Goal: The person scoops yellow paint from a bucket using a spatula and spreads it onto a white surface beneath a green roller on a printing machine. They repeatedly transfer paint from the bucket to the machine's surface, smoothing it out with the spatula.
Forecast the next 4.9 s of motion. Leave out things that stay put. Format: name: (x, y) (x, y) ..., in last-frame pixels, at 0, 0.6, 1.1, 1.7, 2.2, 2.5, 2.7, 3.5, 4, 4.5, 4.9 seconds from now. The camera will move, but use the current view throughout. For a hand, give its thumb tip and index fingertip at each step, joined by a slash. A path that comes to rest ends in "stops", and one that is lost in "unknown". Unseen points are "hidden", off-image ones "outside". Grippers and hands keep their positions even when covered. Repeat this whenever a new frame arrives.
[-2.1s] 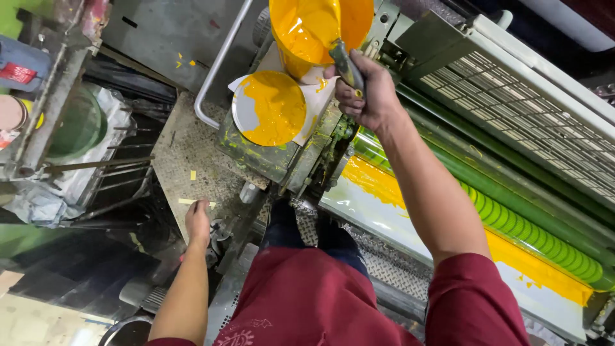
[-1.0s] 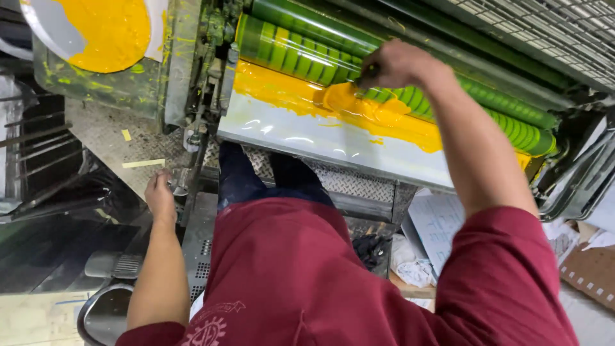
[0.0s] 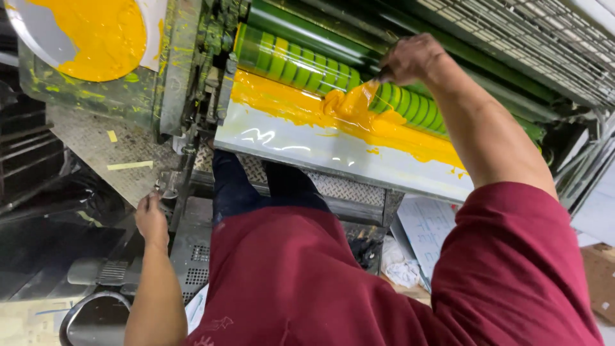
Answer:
paint spatula with dark handle: (373, 84) (404, 77) outside outside outside outside outside outside (277, 25) (433, 131) (450, 125)
left hand: (152, 195)/(155, 193) (24, 136)/(35, 126) outside outside outside outside outside (72, 174)/(71, 174) (103, 183)/(100, 184) (171, 200)/(167, 198) (196, 210)/(189, 207)
right hand: (379, 87)/(381, 70) (414, 83)/(428, 76) outside outside outside outside outside outside (302, 24)/(297, 17) (447, 135)/(447, 125) (461, 130)/(464, 119)

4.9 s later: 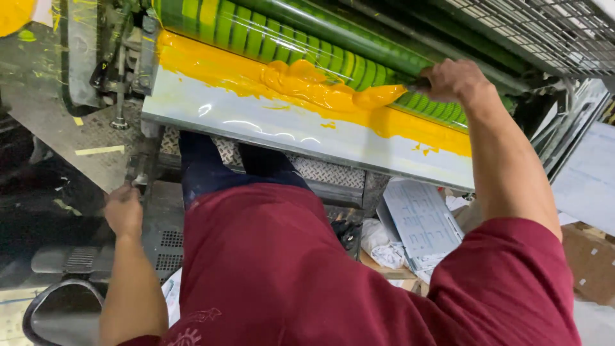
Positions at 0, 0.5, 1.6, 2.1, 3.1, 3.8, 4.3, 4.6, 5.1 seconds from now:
paint spatula with dark handle: (404, 88) (398, 94) outside outside outside outside outside outside (213, 17)
left hand: (132, 188)/(126, 186) (139, 186)/(134, 183) outside outside outside outside (5, 173)/(12, 172) (19, 175)/(23, 175) (86, 194)/(86, 195)
right hand: (414, 93)/(419, 81) (402, 95)/(406, 81) (332, 9)/(327, 4) outside outside outside outside outside (225, 10)/(231, 4)

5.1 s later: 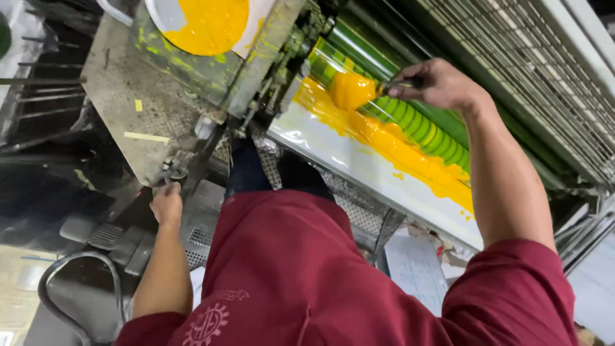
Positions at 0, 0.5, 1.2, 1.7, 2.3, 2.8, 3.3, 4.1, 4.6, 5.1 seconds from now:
paint spatula with dark handle: (376, 89) (385, 94) (396, 97) (448, 112) outside outside outside outside outside outside
left hand: (177, 183)/(173, 183) (183, 174)/(179, 174) (187, 178)/(183, 179) (153, 134)/(155, 131) outside outside outside outside (106, 106)/(111, 112) (141, 146)/(140, 148)
right hand: (392, 89)/(390, 84) (392, 98)/(403, 91) (406, 99)/(406, 89) (458, 116)/(461, 111) outside outside outside outside outside outside

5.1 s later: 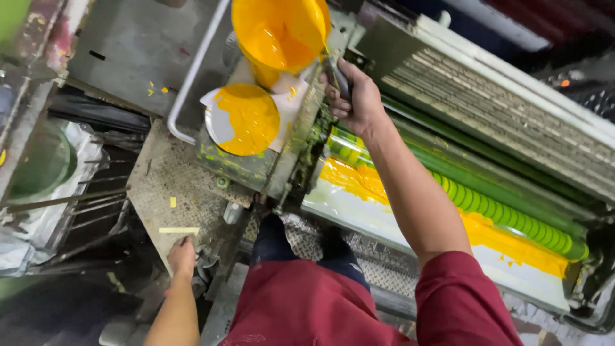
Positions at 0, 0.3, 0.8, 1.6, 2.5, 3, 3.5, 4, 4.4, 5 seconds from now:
paint spatula with dark handle: (328, 53) (428, 152) (525, 234) (523, 232) (515, 208) (453, 187) (366, 41) (300, 54) (303, 74) (290, 56)
metal bucket of yellow paint: (280, 29) (280, 29) (280, 29) (280, 29) (280, 29) (280, 29) (294, 38) (299, 36) (302, 35) (296, 34)
left hand: (190, 234)/(188, 236) (221, 236)/(218, 237) (288, 263)/(285, 264) (299, 254)/(296, 253) (231, 234)/(232, 226) (236, 80)/(223, 41) (251, 70)/(256, 16) (252, 63)/(262, 5) (252, 57)/(269, 3) (246, 59)/(266, 5)
right hand: (346, 60)/(332, 78) (448, 158)/(441, 164) (532, 240)/(531, 229) (532, 233)/(525, 221) (532, 214)/(531, 205) (459, 197)/(451, 193) (383, 56)/(386, 37) (314, 58)/(317, 55) (310, 77)/(318, 77) (302, 65)/(304, 55)

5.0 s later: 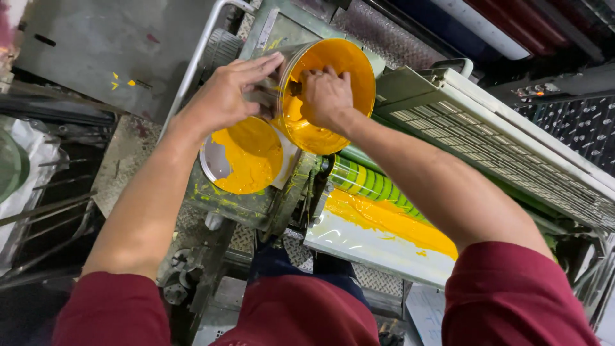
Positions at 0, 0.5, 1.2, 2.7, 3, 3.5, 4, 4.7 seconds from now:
paint spatula with dark handle: (295, 89) (365, 80) (343, 96) (533, 260) (530, 251) (537, 264) (500, 234) (511, 223)
metal bucket of yellow paint: (319, 95) (297, 65) (304, 74) hidden hidden hidden hidden hidden
left hand: (254, 107)/(281, 53) (240, 102)/(245, 53) (182, 249)/(170, 242) (297, 274)/(290, 268) (293, 280)/(287, 274) (300, 270)/(294, 269) unknown
right hand: (308, 100)/(310, 88) (373, 97)/(371, 79) (352, 114)/(363, 97) (539, 263)/(534, 256) (543, 257)/(544, 250) (547, 266)/(540, 254) (507, 226)/(503, 219) (522, 226)/(524, 216)

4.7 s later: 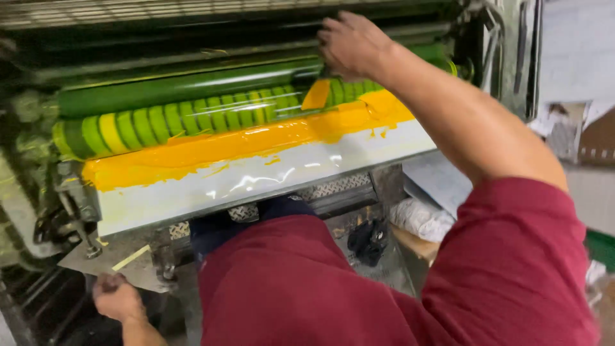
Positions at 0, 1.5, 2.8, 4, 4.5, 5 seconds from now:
paint spatula with dark handle: (324, 77) outside outside outside outside outside
left hand: (117, 274)/(106, 270) outside outside outside outside outside
right hand: (335, 72)/(334, 58) outside outside outside outside outside

